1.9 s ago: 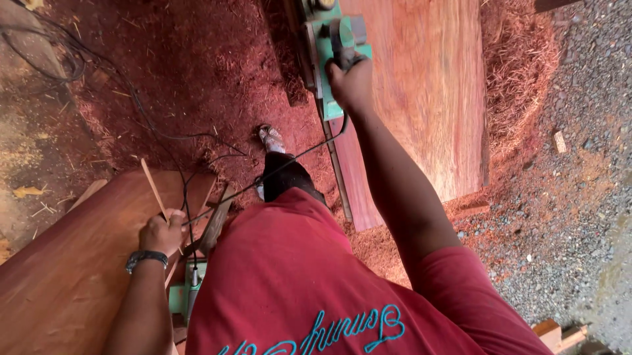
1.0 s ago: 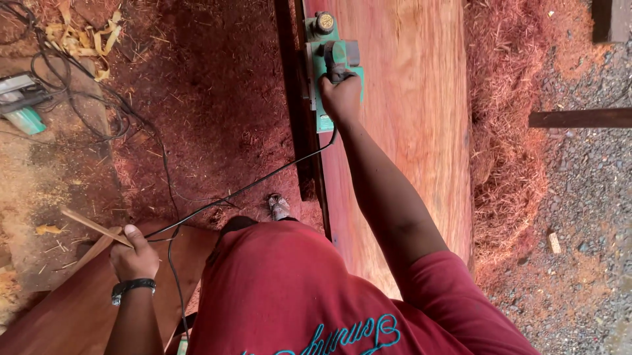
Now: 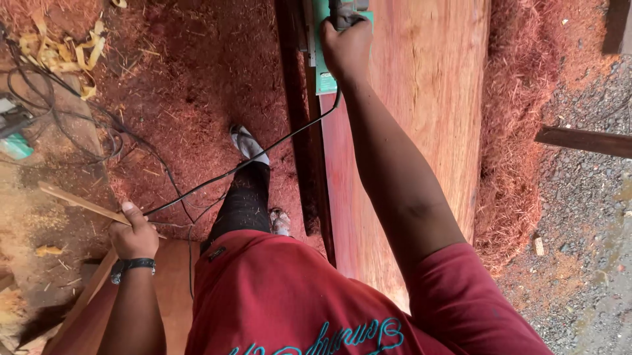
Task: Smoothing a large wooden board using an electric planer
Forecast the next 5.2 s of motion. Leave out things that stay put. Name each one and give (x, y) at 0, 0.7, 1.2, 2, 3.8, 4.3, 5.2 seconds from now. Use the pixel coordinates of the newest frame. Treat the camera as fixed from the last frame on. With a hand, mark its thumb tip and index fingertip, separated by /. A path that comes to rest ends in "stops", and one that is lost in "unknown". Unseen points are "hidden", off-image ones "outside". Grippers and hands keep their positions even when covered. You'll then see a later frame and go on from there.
green electric planer: (334, 25) outside outside outside hidden outside (358, 145)
thin wooden stick: (89, 205) (49, 79) (35, 25) outside outside outside (79, 38)
black power cord: (247, 163) (235, 78) (229, 25) outside outside outside (259, 133)
left hand: (123, 199)/(150, 220) (92, 85)/(115, 121) (75, 35)/(108, 82) outside/(90, 30) outside unknown
right hand: (330, 24)/(344, 36) outside outside outside unknown

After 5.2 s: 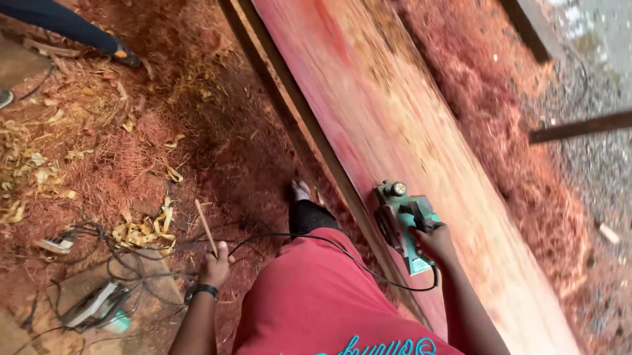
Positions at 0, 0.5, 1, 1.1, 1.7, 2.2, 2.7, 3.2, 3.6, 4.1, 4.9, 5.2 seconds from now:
green electric planer: (407, 224) (457, 298) outside outside outside outside outside outside (474, 354) (456, 318) (432, 268) (419, 242)
thin wooden stick: (206, 229) (257, 283) (372, 332) (394, 345) outside outside (358, 351) outside (326, 352) (318, 351) (304, 333) (296, 319)
black power cord: (331, 243) (372, 333) outside outside outside outside outside outside outside outside (389, 353) (375, 337)
left hand: (224, 240)/(234, 263) (274, 300)/(256, 315) outside outside outside outside outside outside outside outside (315, 350)/outside (311, 338)/outside
right hand: (407, 228)/(417, 237) (458, 311)/(471, 317) outside outside outside outside outside outside outside (461, 338)/(463, 342) (436, 284)/(436, 290) (421, 259)/(422, 264)

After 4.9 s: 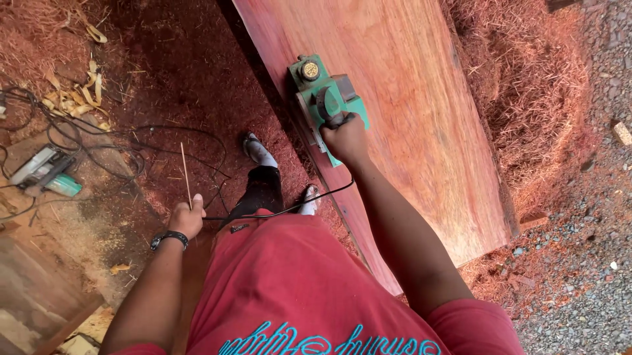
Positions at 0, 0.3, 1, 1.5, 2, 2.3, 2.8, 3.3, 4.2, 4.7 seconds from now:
green electric planer: (328, 104) (312, 67) outside outside outside outside outside outside outside outside
thin wooden stick: (187, 177) (178, 162) (139, 111) (87, 76) (72, 63) (50, 21) outside outside outside outside
black power cord: (291, 208) (277, 192) (243, 142) (217, 87) (203, 52) (191, 15) outside outside outside outside
left hand: (199, 194)/(207, 216) (195, 182)/(201, 202) (152, 133)/(160, 156) (103, 100)/(116, 126) (91, 77)/(109, 109) (72, 39)/(90, 73) (48, 4)/(74, 41) outside/(57, 4) outside outside
right hand: (330, 124)/(331, 132) (312, 90)/(314, 98) (273, 13)/(277, 21) outside outside outside outside outside outside outside

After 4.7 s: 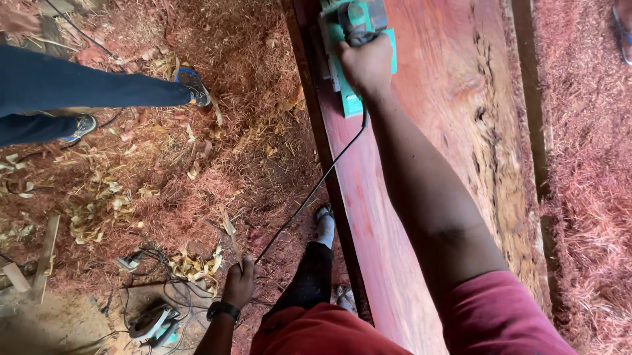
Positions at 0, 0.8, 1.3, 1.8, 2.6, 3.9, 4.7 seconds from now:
green electric planer: (355, 41) (331, 2) outside outside outside outside outside
thin wooden stick: (233, 242) (234, 239) (306, 261) outside outside outside outside
black power cord: (316, 189) (315, 143) outside outside outside outside outside
left hand: (249, 254)/(260, 275) (254, 254)/(262, 269) (296, 277)/(285, 272) outside outside outside outside
right hand: (343, 43)/(356, 49) (326, 12)/(343, 29) outside outside outside outside outside

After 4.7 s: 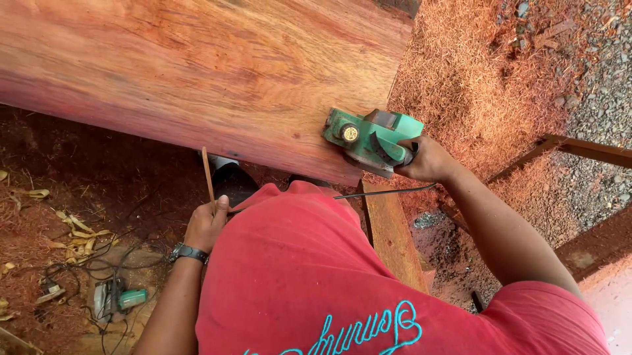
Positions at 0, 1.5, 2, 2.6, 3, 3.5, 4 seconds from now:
green electric planer: (373, 140) (294, 116) (259, 106) (197, 88) (155, 78) (117, 65) (54, 49)
thin wooden stick: (208, 179) (127, 208) (125, 223) (121, 229) (117, 236) (116, 237) (109, 234)
black power cord: (360, 194) (291, 188) (271, 185) (247, 184) (228, 181) (215, 174) (201, 167)
left hand: (222, 196)/(231, 215) (155, 211)/(180, 225) (154, 226)/(178, 237) (147, 233)/(172, 240) (142, 237)/(169, 245) (142, 238)/(168, 246) (131, 234)/(158, 240)
right hand: (392, 167)/(394, 160) (313, 142)/(321, 138) (278, 131)/(288, 126) (218, 112)/(231, 106) (175, 98)/(186, 95) (137, 84)/(147, 81) (76, 64)/(84, 63)

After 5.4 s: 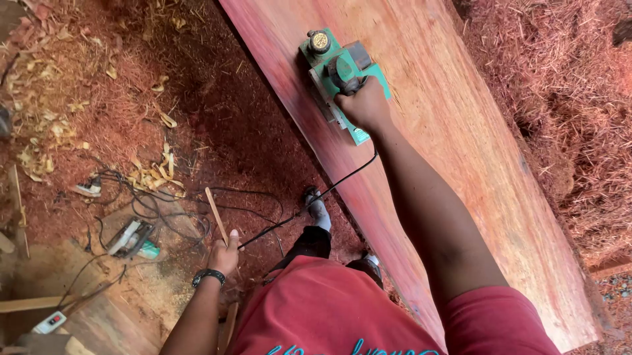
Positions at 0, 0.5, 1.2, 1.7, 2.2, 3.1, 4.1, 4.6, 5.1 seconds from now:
green electric planer: (345, 79) (317, 36) (295, 0) outside outside outside outside outside outside
thin wooden stick: (217, 217) (192, 188) (166, 160) (143, 126) (124, 96) outside outside outside outside
black power cord: (314, 200) (295, 171) (281, 145) (267, 125) (248, 92) (222, 31) outside outside outside
left hand: (235, 231)/(245, 250) (211, 199)/(220, 222) (188, 176)/(200, 199) (165, 139)/(178, 163) (144, 108)/(157, 135) (121, 5)/(141, 39) outside/(120, 7) outside/(137, 4) outside
right hand: (343, 96)/(350, 103) (320, 56)/(337, 52) (299, 21)/(309, 23) outside outside outside outside outside outside

